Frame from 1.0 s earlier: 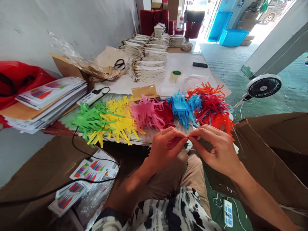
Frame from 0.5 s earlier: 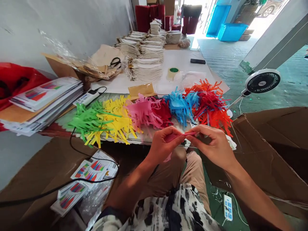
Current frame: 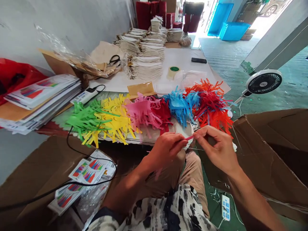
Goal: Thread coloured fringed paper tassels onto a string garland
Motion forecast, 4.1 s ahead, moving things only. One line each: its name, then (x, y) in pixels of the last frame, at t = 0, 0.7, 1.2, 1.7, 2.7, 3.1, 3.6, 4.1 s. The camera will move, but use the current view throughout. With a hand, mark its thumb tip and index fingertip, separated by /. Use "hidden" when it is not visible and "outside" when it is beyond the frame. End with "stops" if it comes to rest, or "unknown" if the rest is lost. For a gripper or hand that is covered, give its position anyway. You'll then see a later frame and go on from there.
pink fringed paper tassel: (182, 141) (184, 119) (189, 96) (186, 98) stops
thin garland string: (193, 149) (197, 149) (194, 149) (192, 148) (190, 120) (190, 120) (184, 126) (170, 143)
left hand: (189, 142)/(184, 149) (174, 134)/(173, 139) (134, 113)/(132, 110) (133, 106)/(133, 106) (171, 116)/(178, 114) (178, 118)/(183, 118) (135, 109)/(132, 103) (132, 106)/(133, 108)
right hand: (193, 135)/(194, 140) (197, 106)/(195, 108) (189, 113)/(183, 107) (186, 123)/(180, 118) (211, 104)/(208, 103) (201, 106)/(198, 105) (186, 118)/(187, 119) (147, 104)/(149, 98)

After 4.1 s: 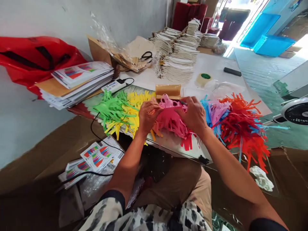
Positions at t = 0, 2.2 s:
thin garland string: (197, 158) (231, 181)
left hand: (164, 108)/(163, 110) (203, 113)/(206, 108)

